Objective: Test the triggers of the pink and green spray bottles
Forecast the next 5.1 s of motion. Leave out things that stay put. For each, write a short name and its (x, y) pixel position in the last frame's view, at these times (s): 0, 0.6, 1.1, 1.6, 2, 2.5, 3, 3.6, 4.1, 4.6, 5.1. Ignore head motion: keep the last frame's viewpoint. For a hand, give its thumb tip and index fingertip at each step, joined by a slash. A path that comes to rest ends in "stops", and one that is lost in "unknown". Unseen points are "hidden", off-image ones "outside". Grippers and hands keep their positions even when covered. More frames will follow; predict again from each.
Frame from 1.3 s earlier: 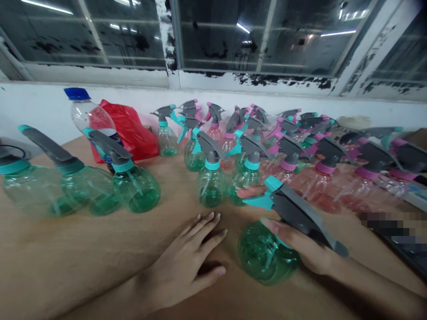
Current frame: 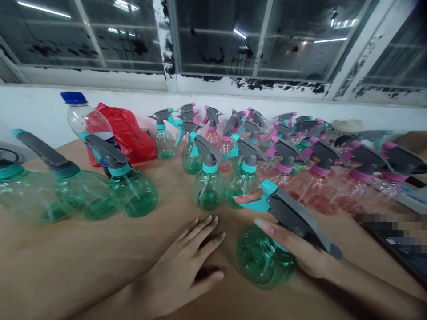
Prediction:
right hand: (256, 224)/(243, 210) (255, 221)/(245, 199) (257, 219)/(245, 201) unknown

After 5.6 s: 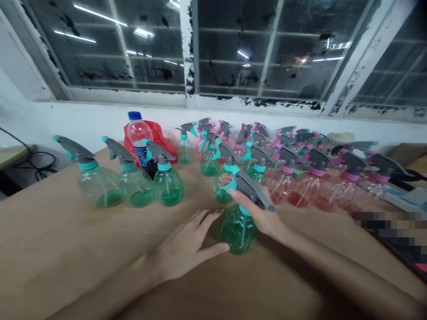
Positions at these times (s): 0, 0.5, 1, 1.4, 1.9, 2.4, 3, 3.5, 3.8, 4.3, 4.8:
green spray bottle with grey and teal trigger head: (241, 220) (204, 219) (199, 191) (200, 182) stops
green spray bottle with grey and teal trigger head: (225, 181) (225, 181) (225, 181) (225, 181) (227, 184) (248, 209) (258, 215) (288, 235) (293, 238) (304, 247) (295, 237)
left hand: (227, 245)/(223, 214) (203, 248)/(196, 210) (199, 206)/(187, 186) (201, 193)/(189, 178) (203, 209)/(195, 185) (262, 235)/(243, 195) (274, 236)/(259, 201) (314, 266)/(292, 211) (323, 270)/(298, 213) (337, 278)/(304, 217) (258, 250)/(259, 213)
right hand: (231, 193)/(225, 188) (192, 188)/(194, 191) (207, 165)/(213, 159) (223, 155)/(235, 149) (232, 159)/(235, 160) (282, 193)/(271, 186) (292, 213)/(289, 213) (297, 199)/(302, 202) (316, 198)/(310, 189) (314, 232)/(293, 193) unknown

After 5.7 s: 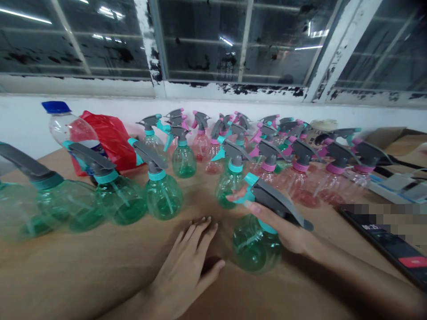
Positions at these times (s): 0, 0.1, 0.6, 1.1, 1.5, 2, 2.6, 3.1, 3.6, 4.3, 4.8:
right hand: (246, 206)/(238, 205) (245, 208)/(235, 197) (245, 208)/(232, 193) (245, 210)/(233, 193) (245, 212)/(235, 198) (248, 206)/(237, 196) (247, 209)/(235, 192) (248, 208)/(237, 194) (246, 209)/(239, 198) (245, 210)/(237, 196) (246, 210)/(237, 195)

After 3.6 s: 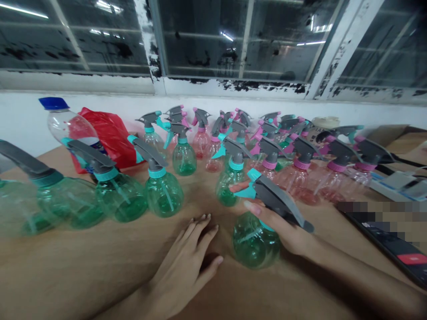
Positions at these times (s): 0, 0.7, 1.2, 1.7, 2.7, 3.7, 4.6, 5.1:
green spray bottle with grey and teal trigger head: (260, 231) (260, 233) (260, 233) (259, 233) (259, 233) (259, 233) (257, 236) (257, 240)

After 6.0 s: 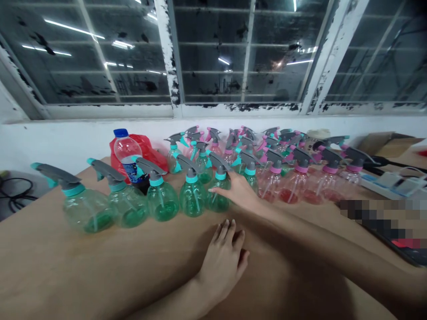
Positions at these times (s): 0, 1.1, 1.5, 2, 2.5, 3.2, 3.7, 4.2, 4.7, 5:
green spray bottle with grey and teal trigger head: (250, 180) (265, 203) (302, 238) (309, 224) (293, 202) (287, 201) stops
left hand: (245, 252)/(243, 234) (250, 244)/(248, 214) (289, 267)/(277, 223) (296, 257)/(280, 213) (253, 251)/(252, 217) (254, 250)/(253, 217) (254, 251)/(251, 219) stops
right hand: (210, 189)/(219, 170) (260, 208)/(269, 193) (301, 242)/(294, 212) (302, 198)/(291, 193) (276, 190)/(267, 180) (271, 193)/(261, 184) (272, 192)/(262, 184) (272, 192)/(262, 183) (274, 191)/(270, 194) (272, 193)/(263, 183)

